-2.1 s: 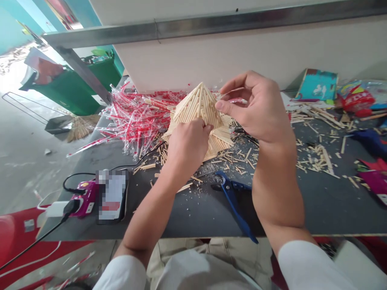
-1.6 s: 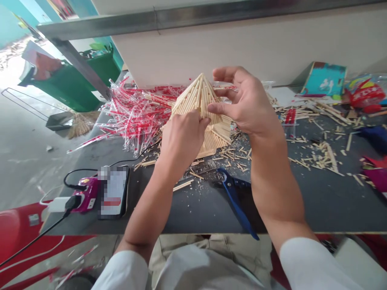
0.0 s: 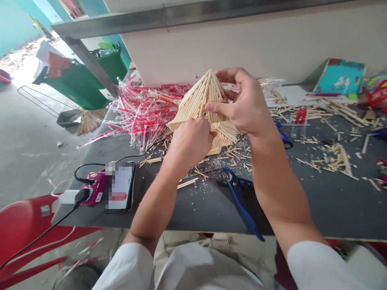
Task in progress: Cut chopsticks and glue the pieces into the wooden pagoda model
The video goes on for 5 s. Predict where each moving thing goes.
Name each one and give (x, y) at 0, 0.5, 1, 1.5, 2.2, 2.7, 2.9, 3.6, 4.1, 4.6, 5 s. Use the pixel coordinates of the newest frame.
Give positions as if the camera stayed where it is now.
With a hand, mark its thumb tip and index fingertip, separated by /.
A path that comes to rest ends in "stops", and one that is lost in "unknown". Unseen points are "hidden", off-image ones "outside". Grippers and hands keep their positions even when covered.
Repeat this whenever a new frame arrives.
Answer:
short chopstick piece: (202, 109) (202, 106) (202, 107) (202, 107) (201, 110) (200, 113) (200, 113) (200, 111) (200, 111) (199, 113) (204, 142)
left hand: (212, 133)/(205, 138) (212, 127)/(206, 133) (212, 127)/(206, 133) (212, 127)/(206, 134) (212, 126)/(205, 136) (212, 127)/(211, 136) (212, 129)/(212, 135) (213, 125)/(215, 133) (213, 126)/(214, 132) (214, 126)/(214, 129) (216, 155)/(217, 159)
right hand: (201, 108)/(214, 77) (204, 103)/(215, 76) (203, 93)/(214, 75) (201, 96)/(210, 74) (205, 97)/(211, 73) (206, 98)/(213, 72) (207, 98)/(213, 72) (203, 96)/(210, 71) (206, 91)/(211, 74) (207, 93)/(212, 76) (262, 93)/(253, 81)

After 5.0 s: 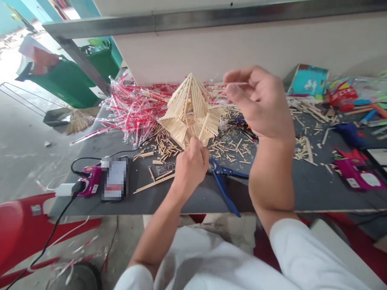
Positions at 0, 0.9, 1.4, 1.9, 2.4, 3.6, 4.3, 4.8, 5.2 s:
short chopstick piece: (189, 134) (201, 161) (199, 160) (196, 155) (201, 161) (204, 154) (200, 158) stops
blue cutting pliers: (223, 179) (223, 179) (223, 179) (223, 179) (223, 179) (226, 174) (209, 172) stops
left hand: (199, 145)/(200, 149) (195, 164)/(194, 164) (195, 160)/(197, 160) (200, 160)/(201, 154) (202, 163)/(202, 170) (193, 162)/(199, 155) (195, 163)/(200, 159) stops
right hand: (224, 93)/(221, 84) (203, 162)/(203, 167) (204, 162)/(202, 164) (206, 159)/(200, 158) (205, 162)/(203, 156) (228, 185)/(228, 185) (213, 180)/(208, 177) stops

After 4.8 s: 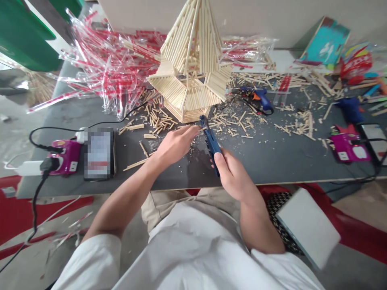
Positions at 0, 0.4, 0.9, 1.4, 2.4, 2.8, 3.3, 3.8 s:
short chopstick piece: (200, 129) (200, 129) (199, 129) (198, 129) (194, 134) (223, 93) (205, 54) (200, 51)
blue cutting pliers: (212, 143) (211, 143) (210, 142) (210, 141) (218, 155) stops
left hand: (196, 135)/(203, 130) (194, 135)/(201, 131) (193, 136)/(200, 131) (189, 136)/(196, 130) (199, 135)/(206, 135) (218, 92)/(227, 70) (207, 66)/(212, 19) (202, 82)/(206, 19)
right hand: (216, 153)/(208, 150) (216, 153)/(209, 149) (211, 152)/(209, 162) (213, 152)/(210, 163) (214, 164)/(229, 144) (230, 95)/(222, 98) (203, 67)/(207, 61) (207, 57)/(212, 60)

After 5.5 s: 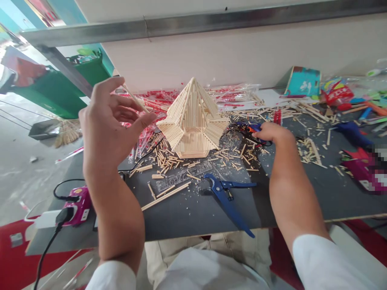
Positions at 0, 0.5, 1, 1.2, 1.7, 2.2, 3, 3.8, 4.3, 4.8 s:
short chopstick piece: (135, 99) (116, 90) (125, 93) (129, 94) (135, 97) (137, 98) (141, 99) (143, 102) (145, 104) (147, 106)
blue hot glue gun: (255, 130) (296, 75) (267, 72) (257, 75) (254, 77) (256, 77) (260, 80) (257, 85) (257, 87) (256, 90)
left hand: (155, 122)/(127, 79) (140, 110)/(103, 70) (148, 113)/(112, 73) (151, 116)/(118, 75) (156, 120)/(128, 79) (156, 120)/(130, 81) (159, 121)/(135, 83) (159, 124)/(137, 86) (158, 126)/(139, 89) (159, 128)/(142, 91)
right hand: (252, 135)/(258, 134) (276, 92)/(291, 82) (251, 95)/(263, 79) (247, 96)/(256, 78) (246, 96)/(256, 77) (248, 98)/(257, 77) (255, 100)/(258, 83) (262, 103)/(258, 86) (264, 105)/(260, 90) (268, 105)/(258, 88)

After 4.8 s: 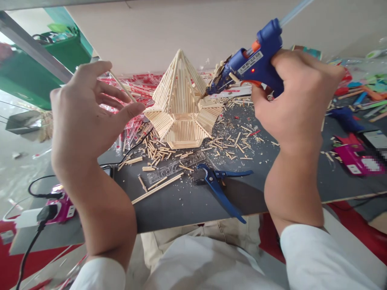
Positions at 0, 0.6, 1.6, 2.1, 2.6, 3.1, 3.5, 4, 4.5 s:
short chopstick piece: (122, 86) (124, 88) (164, 91) (191, 96) (196, 104) (199, 88) (195, 88) stops
blue hot glue gun: (252, 63) (253, 64) (259, 123) (260, 123) (262, 124) (266, 125) stops
left hand: (141, 114)/(114, 66) (142, 113)/(117, 69) (172, 121)/(166, 61) (197, 112)/(190, 84) (203, 116)/(203, 91) (181, 103)/(177, 112) (175, 97)/(170, 103) (189, 98)/(167, 79) (185, 101)/(168, 77)
right hand: (265, 84)/(255, 62) (272, 84)/(257, 58) (250, 116)/(256, 112) (208, 132)/(200, 81) (201, 130)/(182, 92) (204, 107)/(194, 74) (198, 105)/(186, 70) (198, 106)/(188, 71) (207, 102)/(205, 63)

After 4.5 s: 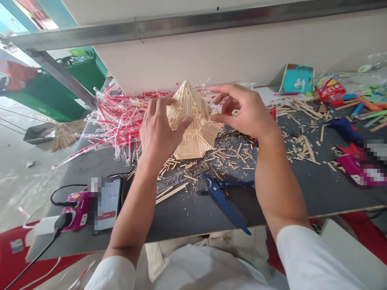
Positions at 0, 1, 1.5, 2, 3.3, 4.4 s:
left hand: (191, 120)/(177, 101) (202, 127)/(204, 105) (203, 124)/(203, 108) (199, 126)/(205, 108) (201, 125)/(202, 109) (193, 132)/(186, 111)
right hand: (210, 121)/(208, 90) (211, 119)/(203, 102) (210, 120)/(203, 103) (208, 123)/(204, 105) (204, 122)/(202, 106) (201, 128)/(200, 112)

